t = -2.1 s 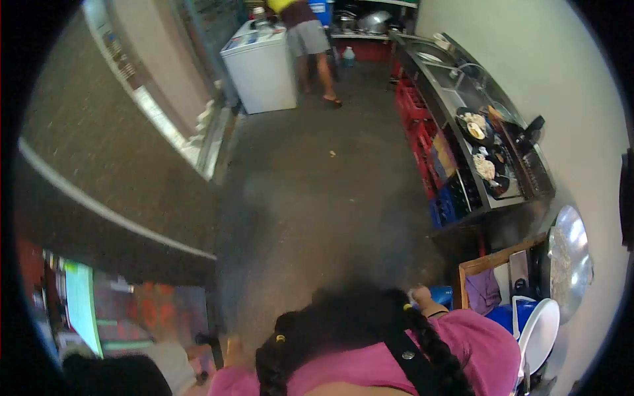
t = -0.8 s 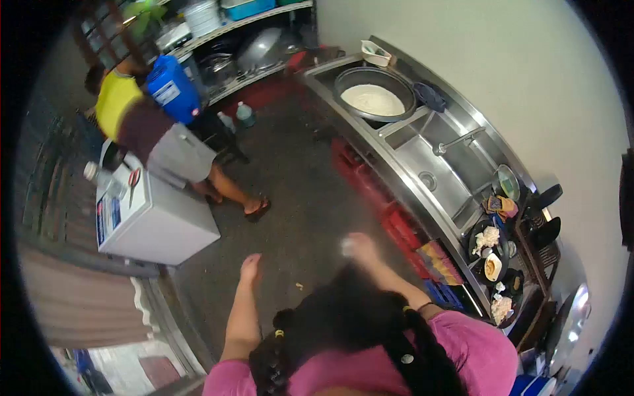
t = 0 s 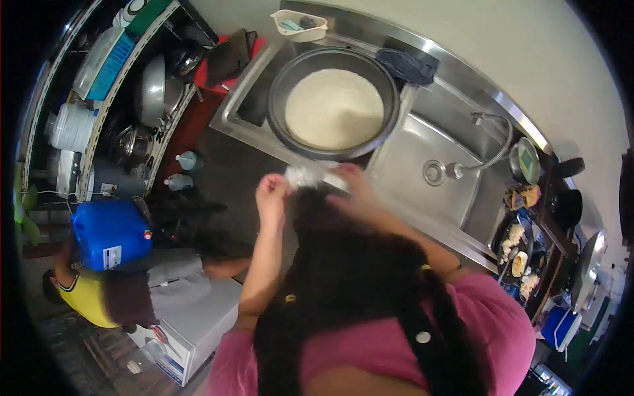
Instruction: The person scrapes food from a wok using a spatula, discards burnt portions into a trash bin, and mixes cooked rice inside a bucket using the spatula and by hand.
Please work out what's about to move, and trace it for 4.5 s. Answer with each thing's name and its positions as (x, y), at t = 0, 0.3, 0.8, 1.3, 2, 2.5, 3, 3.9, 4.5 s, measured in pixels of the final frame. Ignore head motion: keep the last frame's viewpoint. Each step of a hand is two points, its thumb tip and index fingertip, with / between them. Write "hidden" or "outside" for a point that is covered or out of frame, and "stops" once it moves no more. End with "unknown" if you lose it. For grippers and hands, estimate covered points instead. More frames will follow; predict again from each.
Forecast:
crumpled white plastic wrapper: (303, 177) (239, 82) (406, 87) hidden hidden hidden hidden hidden hidden
long metal spatula: hidden hidden hidden (567, 352) (567, 352) (567, 352) (567, 352) (580, 353) (576, 355)
left hand: (282, 177)/(280, 176) (228, 87)/(225, 86) (399, 82)/(398, 80) (435, 147)/(436, 137) (469, 340)/(469, 332) (518, 373)/(518, 371) (523, 374)/(525, 372) (544, 326)/(544, 324) (556, 328)/(557, 322)
right hand: (334, 197)/(335, 171) (371, 155)/(377, 139) (348, 184)/(354, 174) (343, 317)/(347, 317) (410, 372)/(412, 373) (427, 381)/(427, 378) (472, 387)/(471, 387) unknown

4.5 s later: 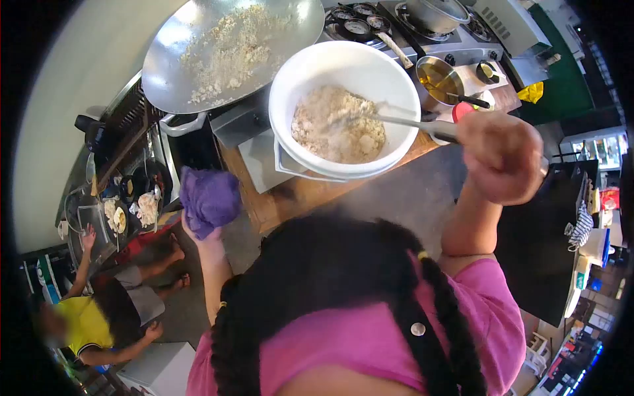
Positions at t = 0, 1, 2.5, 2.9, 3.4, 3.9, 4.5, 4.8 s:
long metal spatula: (401, 122) (368, 91) (200, 70) (206, 72) (207, 66) (222, 49) (259, 30) (250, 41)
purple cloth: (210, 198) (177, 149) (171, 126) (171, 126) (177, 126) stops
left hand: (187, 201)/(197, 184) (164, 148)/(165, 135) (154, 119)/(151, 122) (155, 118)/(151, 120) (160, 118)/(155, 122) (159, 124)/(161, 124) (148, 122)/(156, 114) (152, 122)/(159, 113)
right hand: (497, 138)/(483, 150) (552, 146)/(530, 165) (246, 52)/(237, 43) (248, 54)/(238, 45) (247, 63)/(243, 57) (278, 20)/(275, 7) outside (283, 4)/outside

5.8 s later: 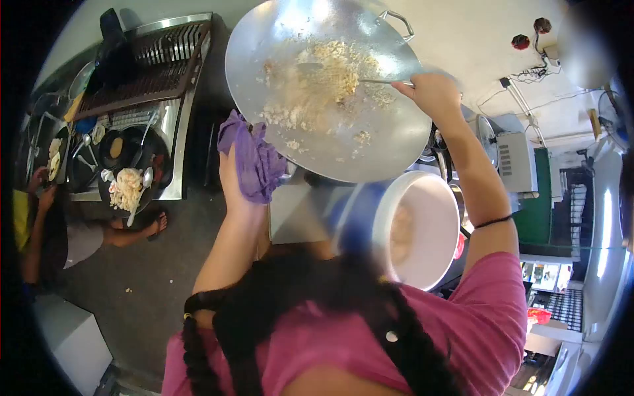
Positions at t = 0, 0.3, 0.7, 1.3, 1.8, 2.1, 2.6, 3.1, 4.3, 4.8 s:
long metal spatula: (365, 81) (405, 81) (414, 82) (415, 86) (385, 74) (380, 66) (405, 70) (383, 62) (333, 30) (316, 50)
large steel wok: (329, 87) (328, 87) (328, 86) (325, 86) (326, 87) (321, 87) (319, 85) (320, 88) (319, 77) (316, 77)
left hand: (240, 126)/(243, 113) (236, 126)/(240, 113) (239, 125)/(242, 115) (238, 126)/(240, 116) (240, 126)/(241, 120) (236, 129)/(240, 118) (244, 128)/(242, 121) (244, 135)/(243, 127) (240, 126)/(235, 119) (240, 127)/(236, 120)
right hand: (394, 83)/(418, 89) (446, 87)/(468, 93) (449, 80)/(469, 82) (435, 82)/(455, 86) (414, 73)/(434, 76) (418, 70)/(439, 72) (439, 69)/(458, 71) (416, 63)/(438, 71) (362, 7)/(383, 9) (348, 23)/(368, 19)

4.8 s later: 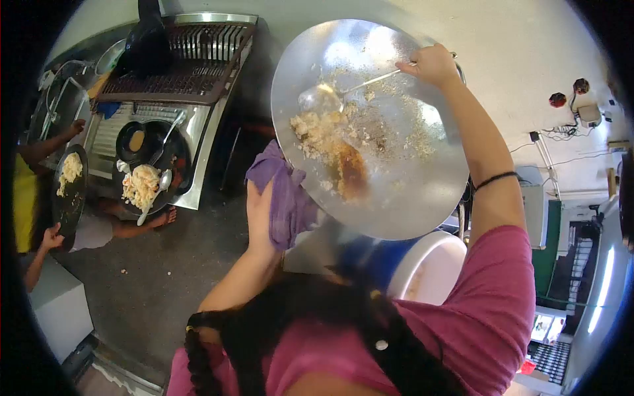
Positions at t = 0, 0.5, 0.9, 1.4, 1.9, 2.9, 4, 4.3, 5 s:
long metal spatula: (365, 84) (388, 93) (390, 93) (404, 88) (419, 76) (469, 112) (426, 161) (416, 183) (406, 152)
right hand: (404, 63)/(423, 61) (424, 74)/(443, 77) (423, 73)/(443, 75) (441, 82)/(444, 79) (444, 67)/(465, 76) (493, 92)/(509, 87) (460, 144)/(480, 140) (450, 167)/(471, 174) (447, 165)/(445, 198)

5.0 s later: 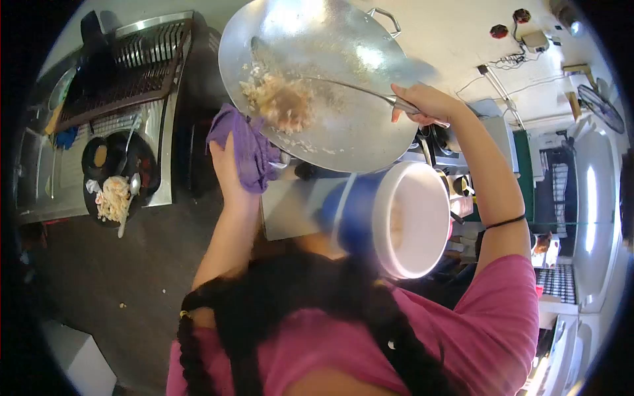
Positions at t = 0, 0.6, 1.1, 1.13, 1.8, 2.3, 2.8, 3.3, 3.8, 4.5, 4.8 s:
long metal spatula: (352, 87) (350, 132) (373, 132) stops
purple cloth: (245, 147) (246, 149) (233, 149) (232, 149) (296, 226) (292, 230) stops
large steel wok: (319, 81) (325, 77) (336, 81) stops
left hand: (234, 123)/(232, 115) (240, 121)/(244, 116) (234, 124)/(250, 119) (232, 128)/(248, 122) (319, 268)/(321, 258) (365, 317)/(370, 313) (382, 323)/(389, 318) (359, 341)/(367, 337) (345, 380)/(355, 377) (291, 392)/outside (299, 380)/(296, 393)
right hand: (392, 86)/(399, 118) (399, 136)/(413, 148) (459, 191)/(462, 183) (463, 202)/(465, 193) (461, 350)/(467, 344) (454, 368)/(457, 363) (437, 349)/(439, 345) (430, 342)/(432, 339) (426, 340)/(430, 335) (419, 335)/(426, 330) (408, 327)/(421, 324)

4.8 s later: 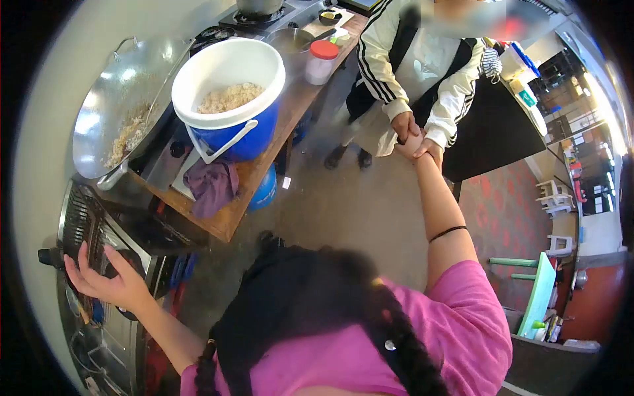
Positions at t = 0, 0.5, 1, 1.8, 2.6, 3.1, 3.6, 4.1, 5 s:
left hand: (102, 240)/(82, 239) (104, 241)/(83, 238) (109, 244)/(89, 242) (118, 245)/(99, 242) (130, 235)/(110, 230) (162, 205)/(138, 199) (220, 181)/(201, 171) (221, 176)/(203, 170) (224, 174)/(206, 169)
right hand: (396, 143)/(407, 128) (390, 149)/(399, 133) (388, 140)/(407, 116) (394, 136)/(413, 109) (390, 126)/(410, 108) (382, 136)/(396, 114) (376, 144)/(392, 120) (370, 131)/(380, 114) (384, 118)/(398, 114)

